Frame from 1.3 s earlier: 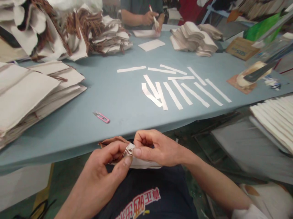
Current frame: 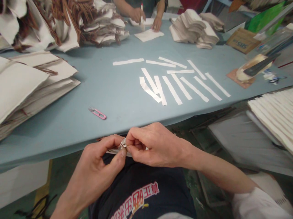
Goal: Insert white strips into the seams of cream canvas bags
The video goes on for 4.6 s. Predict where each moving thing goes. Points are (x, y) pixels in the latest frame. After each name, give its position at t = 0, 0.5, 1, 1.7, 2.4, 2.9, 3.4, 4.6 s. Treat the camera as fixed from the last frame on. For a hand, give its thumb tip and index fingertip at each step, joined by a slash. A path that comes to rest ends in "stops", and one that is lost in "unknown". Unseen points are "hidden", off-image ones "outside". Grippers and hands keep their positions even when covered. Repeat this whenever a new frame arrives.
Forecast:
cream canvas bag with brown lining: (122, 150) (129, 153) (126, 160) (126, 157) (131, 148) (134, 157) (128, 151) (137, 160)
left hand: (125, 149)/(128, 154) (126, 145)/(126, 153) (126, 145)/(123, 158) (118, 134)/(117, 152) (132, 145)/(127, 155) (129, 136)/(122, 152) (122, 134)/(121, 149) (127, 136)/(125, 155)
right hand: (130, 146)/(132, 149) (127, 147)/(131, 146) (126, 150)/(130, 148) (125, 151)/(129, 151) (132, 150)/(137, 149) (135, 152)/(135, 148) (131, 148)/(131, 147) (125, 160)/(137, 146)

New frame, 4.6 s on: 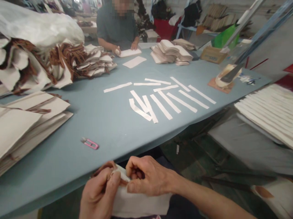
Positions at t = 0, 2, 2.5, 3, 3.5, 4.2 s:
cream canvas bag with brown lining: (130, 198) (119, 206) (126, 205) (124, 214) (115, 207) (116, 193)
white strip: (139, 111) (120, 157) (131, 169) (115, 175) (119, 183) (130, 172)
left hand: (116, 172)/(117, 193) (120, 175)/(127, 166) (124, 171)/(122, 180) (116, 180)/(120, 184) (105, 177)/(107, 197) (109, 191)/(118, 191)
right hand: (117, 201)/(130, 179) (128, 160)/(126, 160) (132, 181)/(130, 165) (107, 180)/(113, 176) (120, 181)/(122, 182) (125, 172)/(127, 171)

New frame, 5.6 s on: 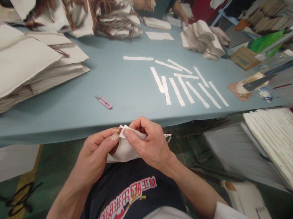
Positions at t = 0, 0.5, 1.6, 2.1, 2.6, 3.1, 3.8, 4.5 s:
cream canvas bag with brown lining: (127, 148) (127, 150) (127, 134) (126, 142) (137, 157) (141, 157) (140, 163) (141, 156)
white strip: (133, 133) (132, 135) (132, 126) (125, 130) hidden hidden hidden hidden
left hand: (122, 135)/(127, 139) (122, 140)/(126, 143) (121, 132)/(126, 132) (117, 139)/(123, 140) (121, 145)/(125, 155) (125, 139)/(130, 152) (119, 139)/(140, 126) (119, 140)/(130, 141)
right hand: (124, 131)/(131, 135) (121, 135)/(130, 138) (123, 128)/(133, 129) (112, 139)/(130, 135) (111, 150)/(136, 141) (131, 122)/(127, 113) (124, 176)/(108, 125) (133, 142)/(143, 141)

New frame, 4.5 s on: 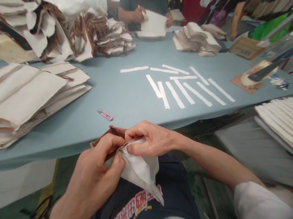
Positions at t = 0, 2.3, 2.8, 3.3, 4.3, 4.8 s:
cream canvas bag with brown lining: (136, 165) (126, 134) (130, 145) (134, 160) (144, 154) (144, 158)
right hand: (128, 153)/(138, 150) (132, 162)/(136, 162) unknown

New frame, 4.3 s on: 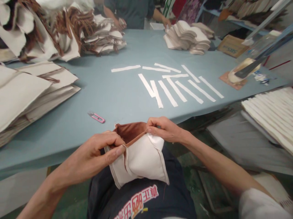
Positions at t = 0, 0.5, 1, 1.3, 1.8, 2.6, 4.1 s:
cream canvas bag with brown lining: (137, 157) (137, 161) (135, 161) (133, 164) (131, 166) (127, 168) (135, 170)
left hand: (126, 147)/(122, 158) (124, 150)/(124, 157) (120, 147)/(120, 152) (118, 151)/(116, 158) (116, 152)/(115, 161) (106, 150)/(104, 164) (110, 153)/(118, 147)
right hand: (144, 129)/(151, 133) (125, 149)/(127, 148) (123, 145)/(125, 146) (123, 148)/(121, 150) (118, 147)/(120, 150) (115, 146)/(111, 146) (126, 155)/(127, 152)

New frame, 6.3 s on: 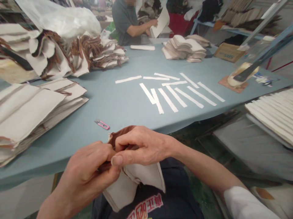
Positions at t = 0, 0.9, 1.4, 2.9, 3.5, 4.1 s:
cream canvas bag with brown lining: (135, 172) (132, 172) (132, 174) (117, 166) (130, 169) (119, 179)
left hand: (116, 154)/(106, 173) (119, 158)/(112, 162) (117, 150)/(114, 159) (104, 150)/(94, 161) (118, 147)/(113, 160) (101, 157)/(103, 165)
right hand: (104, 171)/(129, 156) (129, 136)/(142, 137) (130, 137)/(138, 138) (113, 145)/(112, 148) (122, 158)/(126, 152) (116, 159)/(123, 153)

